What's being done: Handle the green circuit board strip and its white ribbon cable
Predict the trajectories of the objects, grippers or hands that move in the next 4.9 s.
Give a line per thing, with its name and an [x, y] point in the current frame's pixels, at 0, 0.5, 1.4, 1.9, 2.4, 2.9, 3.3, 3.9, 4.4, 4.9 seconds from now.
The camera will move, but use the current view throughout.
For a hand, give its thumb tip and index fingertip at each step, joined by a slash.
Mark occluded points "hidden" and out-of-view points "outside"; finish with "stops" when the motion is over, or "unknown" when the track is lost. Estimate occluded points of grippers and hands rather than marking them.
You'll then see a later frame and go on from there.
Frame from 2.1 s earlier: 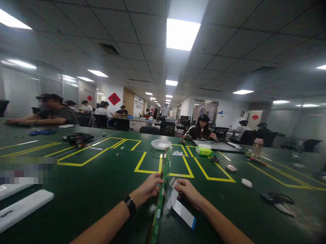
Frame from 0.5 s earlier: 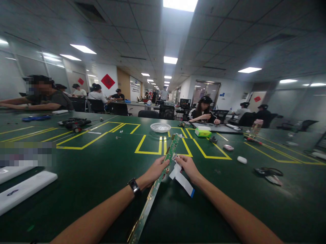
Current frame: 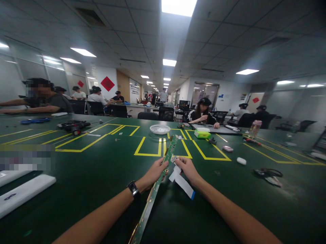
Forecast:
green circuit board strip: [157, 186] [157, 185] [157, 185] [158, 183] [163, 179] [164, 178] [166, 178] [166, 169] [170, 161] [169, 160]
white ribbon cable with blue end: [181, 181] [181, 181] [180, 181] [181, 181] [185, 179] [186, 180] [187, 179] [190, 176] [193, 169] [183, 165]
left hand: [170, 161]/[172, 161] [170, 160]/[172, 160] [169, 161]/[171, 161] [169, 161]/[172, 162] [172, 167]/[176, 164] [172, 168]/[174, 165] [166, 161]/[167, 164] [163, 159]/[165, 157] stops
right hand: [174, 159]/[176, 165] [174, 160]/[176, 164] [174, 160]/[176, 165] [174, 160]/[176, 165] [175, 161]/[178, 167] [176, 160]/[177, 166] [177, 160]/[178, 167] [181, 165]/[178, 162] [193, 160]/[191, 160] [185, 162]/[183, 161]

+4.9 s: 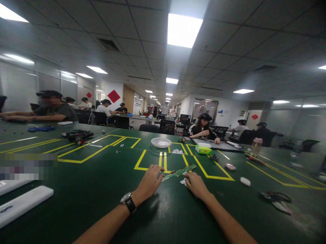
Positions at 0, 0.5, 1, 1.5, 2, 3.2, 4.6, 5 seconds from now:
green circuit board strip: [169, 177] [164, 179] [165, 179] [162, 185] [166, 184] [158, 203] [163, 198] [163, 196]
white ribbon cable with blue end: [184, 182] [180, 185] [176, 190] [180, 194] [183, 201] [182, 199] [187, 200] [186, 201]
left hand: [164, 174]/[166, 172] [163, 173]/[165, 174] [164, 183]/[168, 177] [165, 184]/[165, 181] [165, 188]/[170, 177] [169, 178]/[172, 176] [171, 185]/[173, 179] [170, 185]/[174, 184]
right hand: [186, 179]/[184, 178] [182, 182]/[178, 179] [178, 187]/[171, 183] [179, 185]/[178, 180] [177, 184]/[178, 185] [174, 177]/[176, 182] [177, 178]/[177, 184] [176, 180]/[175, 185]

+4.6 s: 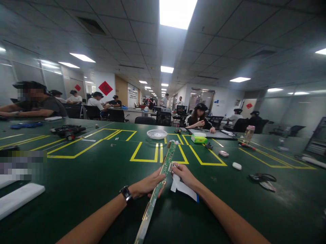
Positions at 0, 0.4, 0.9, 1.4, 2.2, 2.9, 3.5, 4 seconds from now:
green circuit board strip: [158, 186] [159, 185] [162, 188] [159, 189] [154, 182] [152, 181] [154, 183] [154, 186]
white ribbon cable with blue end: [181, 186] [181, 187] [183, 186] [181, 188] [176, 183] [175, 182] [174, 183] [173, 185]
left hand: [166, 174]/[169, 168] [165, 174]/[169, 173] [157, 161]/[158, 165] [158, 167]/[159, 168] [151, 158]/[153, 159] [150, 159]/[151, 163] [150, 161]/[152, 163] [151, 162]/[153, 164]
right hand: [172, 167]/[172, 172] [171, 168]/[171, 173] [175, 168]/[178, 174] [173, 175]/[172, 174] [172, 173]/[169, 172] [172, 173]/[168, 170] [172, 175]/[167, 171] [170, 177]/[165, 173]

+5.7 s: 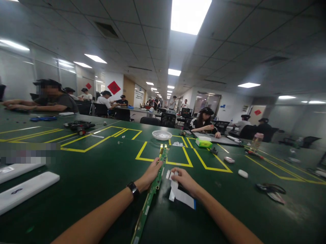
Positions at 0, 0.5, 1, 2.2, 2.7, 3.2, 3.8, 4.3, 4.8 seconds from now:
green circuit board strip: [153, 190] [152, 194] [153, 194] [153, 194] [161, 191] [160, 185] [162, 182] [156, 185] [155, 189]
white ribbon cable with blue end: [178, 194] [174, 198] [174, 199] [176, 200] [182, 192] [183, 186] [184, 184] [179, 186] [177, 187]
left hand: [163, 161]/[164, 163] [164, 162]/[164, 162] [164, 162]/[165, 162] [167, 167]/[168, 163] [155, 158]/[155, 155] [157, 161]/[158, 157] [157, 161]/[158, 158] stops
right hand: [171, 178]/[170, 176] [168, 175]/[170, 180] [168, 175]/[170, 180] [167, 177]/[168, 182] [177, 174]/[175, 174] [179, 172]/[179, 172] [181, 171]/[180, 172] [176, 174]/[175, 173] [173, 176]/[171, 175]

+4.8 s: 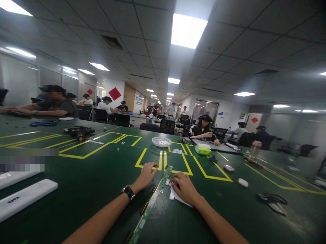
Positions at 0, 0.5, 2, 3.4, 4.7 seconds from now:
green circuit board strip: [154, 199] [155, 188] [151, 199] [154, 200] [160, 197]
white ribbon cable with blue end: [177, 197] [178, 196] [177, 202] [177, 205] [182, 202]
left hand: [157, 169]/[158, 167] [158, 171]/[160, 168] [161, 189]/[167, 180] [166, 172]/[166, 174] [170, 176]/[173, 177]
right hand: [174, 185]/[171, 183] [175, 183]/[172, 182] [172, 191]/[167, 186] [171, 179]/[174, 185] [174, 179]/[173, 186]

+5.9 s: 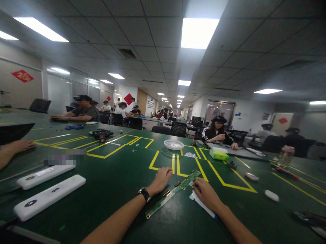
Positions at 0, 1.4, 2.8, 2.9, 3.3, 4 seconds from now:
green circuit board strip: [175, 191] [172, 194] [164, 204] [165, 203] [166, 202] [167, 204]
white ribbon cable with blue end: [199, 202] [196, 202] [196, 210] [196, 210] [189, 211] [191, 209]
left hand: [172, 171]/[173, 172] [173, 176]/[175, 173] [177, 194]/[181, 179] [178, 189]/[182, 178] [179, 176]/[180, 176] [181, 176]/[181, 177]
right hand: [195, 186]/[194, 189] [192, 187]/[190, 188] [188, 195]/[188, 192] [189, 194]/[189, 191] [184, 186]/[186, 195] [186, 184]/[187, 193]

